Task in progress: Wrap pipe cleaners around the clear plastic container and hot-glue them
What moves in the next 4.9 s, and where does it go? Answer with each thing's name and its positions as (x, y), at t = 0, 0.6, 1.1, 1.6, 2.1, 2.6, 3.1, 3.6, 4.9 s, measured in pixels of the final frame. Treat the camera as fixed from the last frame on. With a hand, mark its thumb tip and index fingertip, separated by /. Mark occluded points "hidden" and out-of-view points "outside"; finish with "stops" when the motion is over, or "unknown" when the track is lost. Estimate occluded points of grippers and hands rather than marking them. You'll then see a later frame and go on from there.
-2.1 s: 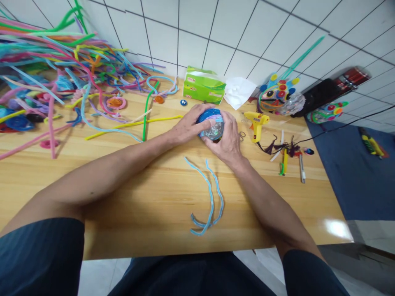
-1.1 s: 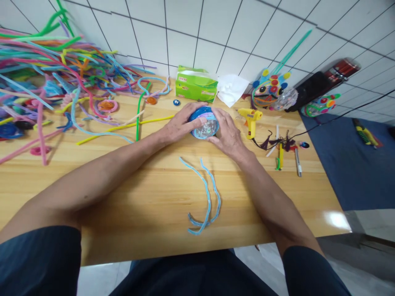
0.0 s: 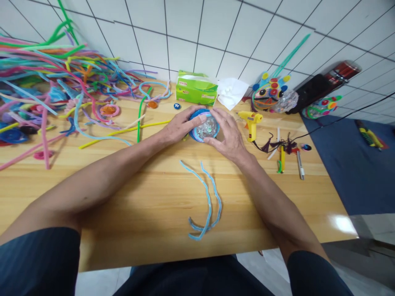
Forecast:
left hand: (206, 119)/(208, 112) (199, 131)/(208, 109) (198, 128)/(207, 107) (200, 133)/(207, 107) (198, 131)/(207, 106) (197, 129)/(208, 106) (197, 125)/(208, 106) (196, 124)/(208, 106) (203, 137)/(206, 107)
right hand: (200, 142)/(204, 110) (203, 135)/(206, 107) (205, 134)/(210, 103) (203, 136)/(208, 104) (203, 136)/(209, 104) (202, 137)/(209, 105) (201, 136)/(209, 105) (204, 134)/(209, 104) (210, 132)/(209, 106)

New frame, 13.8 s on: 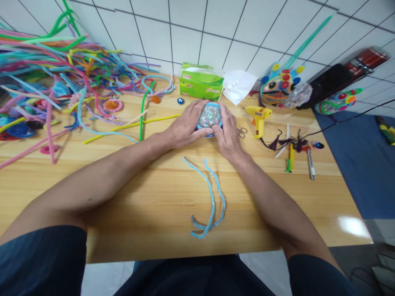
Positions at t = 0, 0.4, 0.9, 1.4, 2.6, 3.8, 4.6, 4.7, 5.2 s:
left hand: (211, 135)/(212, 103) (210, 136)/(211, 103) (210, 136)/(210, 103) (210, 135)/(211, 103) (211, 135)/(210, 104) (204, 121)/(213, 103) (208, 131)/(210, 107) (209, 134)/(210, 106) (211, 138)/(213, 109)
right hand: (213, 128)/(215, 102) (213, 129)/(216, 102) (213, 129)/(216, 103) (213, 129)/(215, 102) (221, 122)/(214, 105) (223, 119)/(217, 107) (223, 120)/(218, 109) (224, 121)/(218, 109) (222, 122)/(214, 111)

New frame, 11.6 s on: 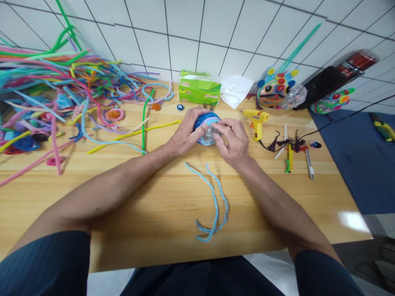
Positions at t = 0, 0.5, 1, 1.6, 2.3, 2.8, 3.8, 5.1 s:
right hand: (215, 135)/(208, 124) (211, 136)/(208, 123) (217, 132)/(211, 124) (216, 124)/(218, 130) (215, 124)/(218, 127) (215, 124)/(217, 126) (213, 123)/(216, 127) (216, 128)/(216, 130)

